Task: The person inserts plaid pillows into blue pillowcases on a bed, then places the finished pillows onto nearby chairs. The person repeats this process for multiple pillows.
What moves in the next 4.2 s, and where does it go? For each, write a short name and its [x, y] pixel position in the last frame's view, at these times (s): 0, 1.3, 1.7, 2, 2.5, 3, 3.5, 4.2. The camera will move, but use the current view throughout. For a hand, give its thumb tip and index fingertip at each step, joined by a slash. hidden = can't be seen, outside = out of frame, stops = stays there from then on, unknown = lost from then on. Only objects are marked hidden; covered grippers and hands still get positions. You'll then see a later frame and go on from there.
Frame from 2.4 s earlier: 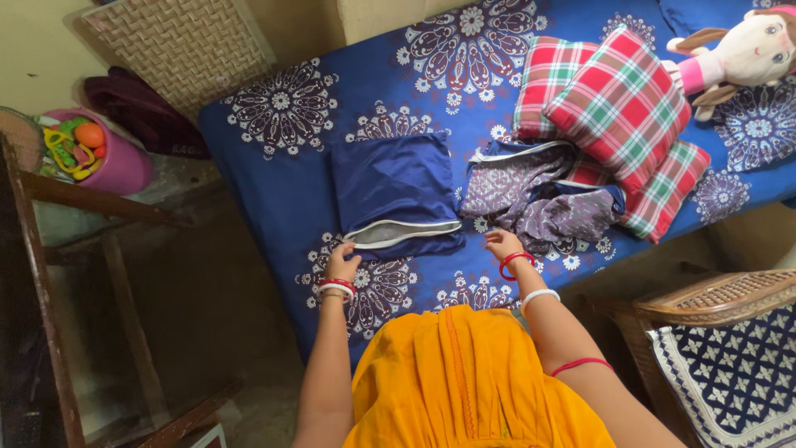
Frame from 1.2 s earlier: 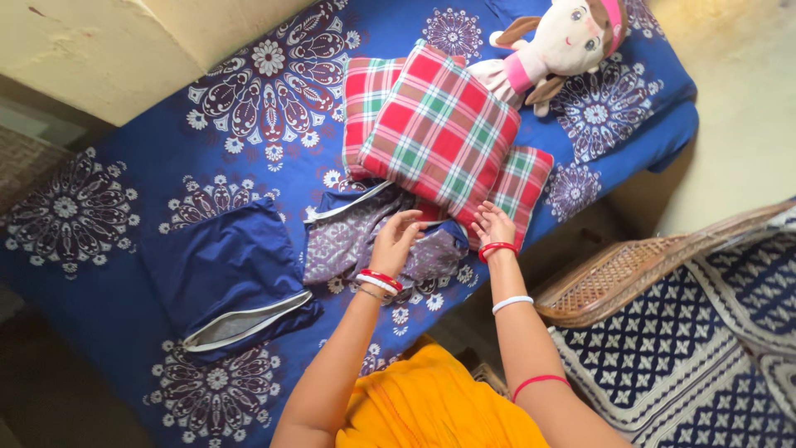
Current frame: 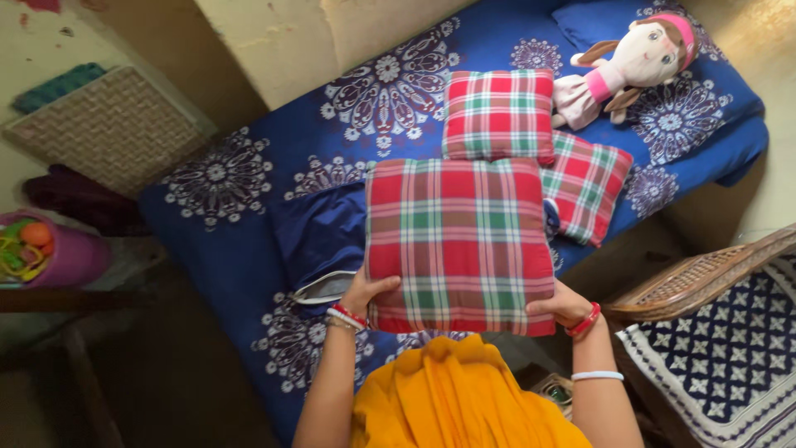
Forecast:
red plaid pillow: [459, 246] [449, 439] [431, 409] [404, 351] [383, 340] [359, 340] [328, 329] [366, 297]
left hand: [397, 281]/[392, 255] outside/[443, 447] outside/[422, 445] [391, 411]/[390, 377] [314, 304]/[316, 296] [318, 294]/[324, 296] [314, 290]/[315, 281] [307, 300]/[304, 294]
right hand: [530, 308]/[515, 274] outside outside/[452, 425] [399, 393]/[432, 351] [385, 377]/[427, 322] [378, 383]/[400, 321] [361, 361]/[360, 300] [360, 308]/[391, 267]

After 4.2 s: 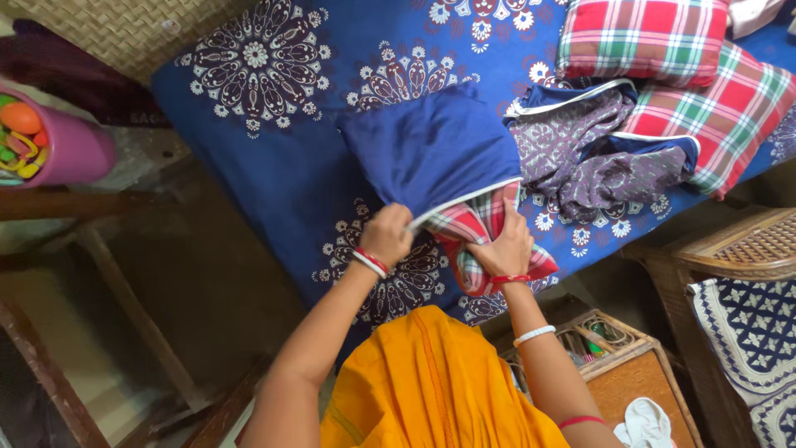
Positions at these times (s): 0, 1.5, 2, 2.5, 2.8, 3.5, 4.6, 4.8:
red plaid pillow: [479, 233] [508, 282] [531, 291] [485, 259] [472, 273] [441, 239] [437, 196] [445, 203]
blue zippered pillowcase with purple patterned side: [433, 156] [410, 187] [475, 181] [502, 169] [493, 188] [450, 184] [425, 211] [431, 225]
left hand: [406, 228]/[406, 222] [502, 190]/[501, 188] [541, 283]/[555, 273] [461, 231]/[451, 223] [445, 282]/[435, 273] [402, 233]/[401, 223] [448, 251]/[435, 259] [436, 268]/[433, 269]
right hand: [466, 242]/[508, 199] [428, 272]/[448, 238] [479, 252]/[498, 244] [508, 234]/[524, 227] [510, 231]/[521, 228] [439, 254]/[494, 213] [472, 232]/[467, 193] [479, 239]/[478, 206]

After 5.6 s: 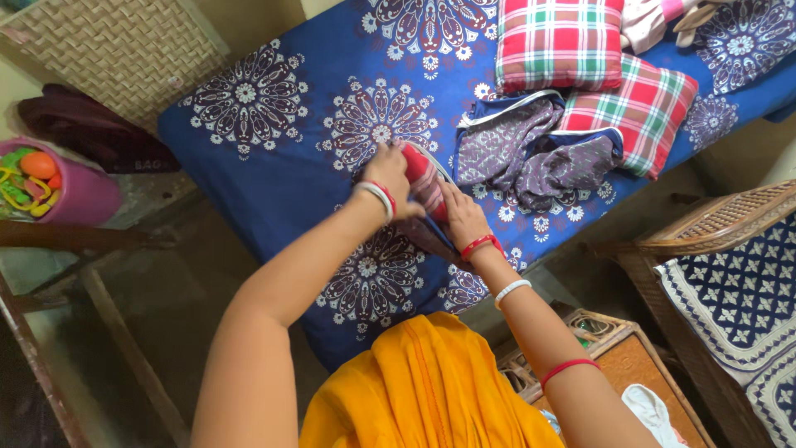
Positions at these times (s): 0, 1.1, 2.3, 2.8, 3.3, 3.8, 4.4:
red plaid pillow: [423, 178] [456, 207] [431, 225] [422, 273] [462, 266] [475, 273] [464, 280]
blue zippered pillowcase with purple patterned side: [417, 214] [430, 235] [426, 173] [421, 217] [430, 208] [434, 219] [432, 222]
left hand: [421, 217]/[400, 165] [389, 192]/[362, 215] [388, 252]/[377, 236] [375, 270]/[377, 259] [408, 250]/[409, 245] [420, 270]/[421, 264] [438, 270]/[440, 263]
right hand: [446, 217]/[441, 177] [506, 232]/[513, 232] [482, 236]/[491, 239] [468, 275]/[468, 270] [411, 268]/[409, 262] [415, 290]/[424, 280] [486, 259]/[496, 280]

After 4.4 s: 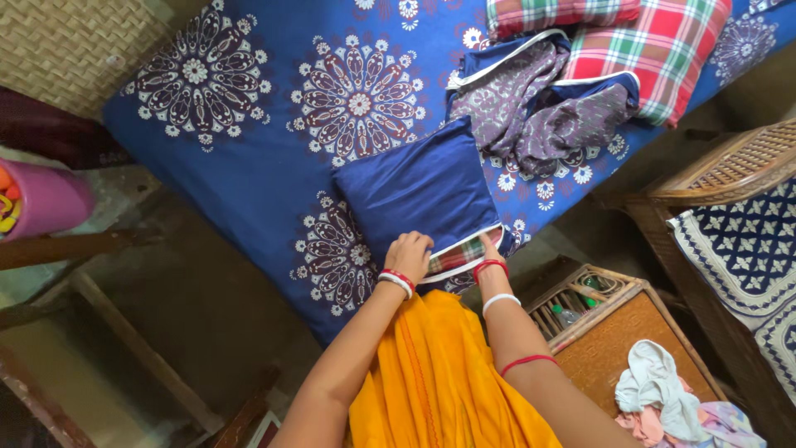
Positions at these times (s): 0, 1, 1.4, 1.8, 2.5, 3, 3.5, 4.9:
red plaid pillow: [458, 256] [430, 250] [408, 223] [425, 214] [422, 213] [444, 200] [449, 200] hidden
blue zippered pillowcase with purple patterned side: [420, 199] [381, 172] [396, 182] [399, 162] [403, 162] [406, 156] [399, 157] [391, 180]
left hand: [429, 253]/[431, 246] [430, 200]/[440, 189] [380, 161]/[386, 139] [382, 189]/[365, 158] [380, 233]/[375, 222] [385, 226]/[387, 217] [388, 221]/[380, 211] [348, 254]/[342, 253]
right hand: [480, 230]/[492, 250] [436, 223]/[446, 196] [449, 179]/[446, 161] [432, 181]/[436, 162] [441, 220]/[446, 203] [377, 228]/[369, 215] [385, 214]/[387, 211] [484, 202]/[488, 203]

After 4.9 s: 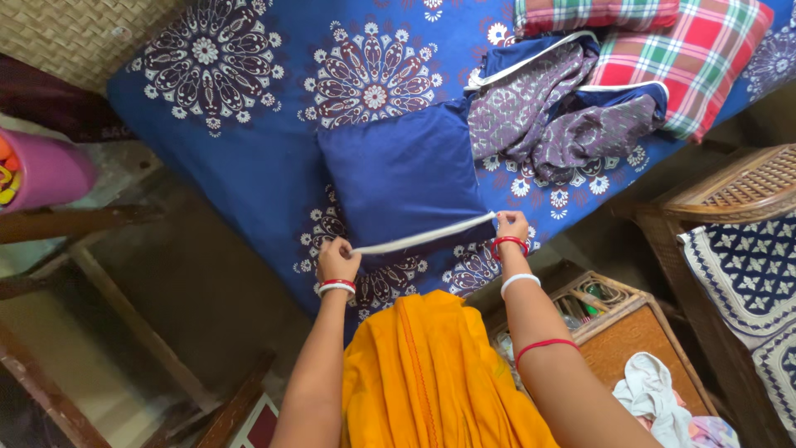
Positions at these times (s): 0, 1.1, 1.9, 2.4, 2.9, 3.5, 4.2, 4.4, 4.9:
blue zippered pillowcase with purple patterned side: [405, 180] [422, 196] [443, 207] [432, 172] [404, 190] [404, 196] [407, 223] [423, 232] [463, 261]
left hand: [355, 254]/[349, 253] [424, 215]/[409, 194] [313, 215]/[311, 209] [305, 154]/[308, 150] [358, 269]/[359, 268] [385, 228]/[363, 221] [354, 230]/[369, 213] [379, 227]/[395, 224] [444, 248]/[456, 251]
right hand: [500, 210]/[503, 212] [454, 147]/[461, 130] [576, 169]/[574, 162] [553, 128]/[549, 125] [496, 233]/[497, 230] [436, 203]/[432, 196] [531, 195]/[531, 195] [509, 219]/[515, 195] [506, 274]/[511, 258]

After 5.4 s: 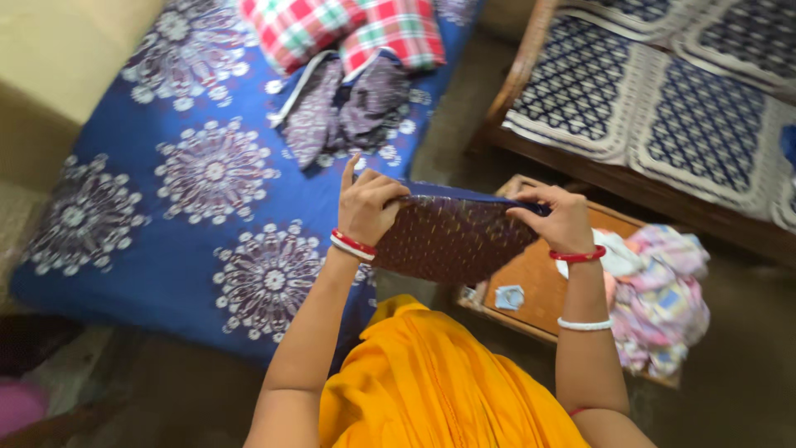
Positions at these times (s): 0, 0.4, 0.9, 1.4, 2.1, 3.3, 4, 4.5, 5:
blue zippered pillowcase with purple patterned side: [450, 231] [515, 207] [532, 217] [501, 138] [526, 52] [586, 6] outside outside outside
left hand: [402, 198]/[403, 194] [484, 186]/[486, 182] [545, 181]/[552, 173] [496, 123]/[502, 91] [535, 30]/outside outside outside outside outside
right hand: [508, 217]/[515, 199] [577, 217]/[597, 189] [524, 196]/[537, 160] [531, 139]/[547, 111] [568, 34]/[581, 18] outside outside outside outside

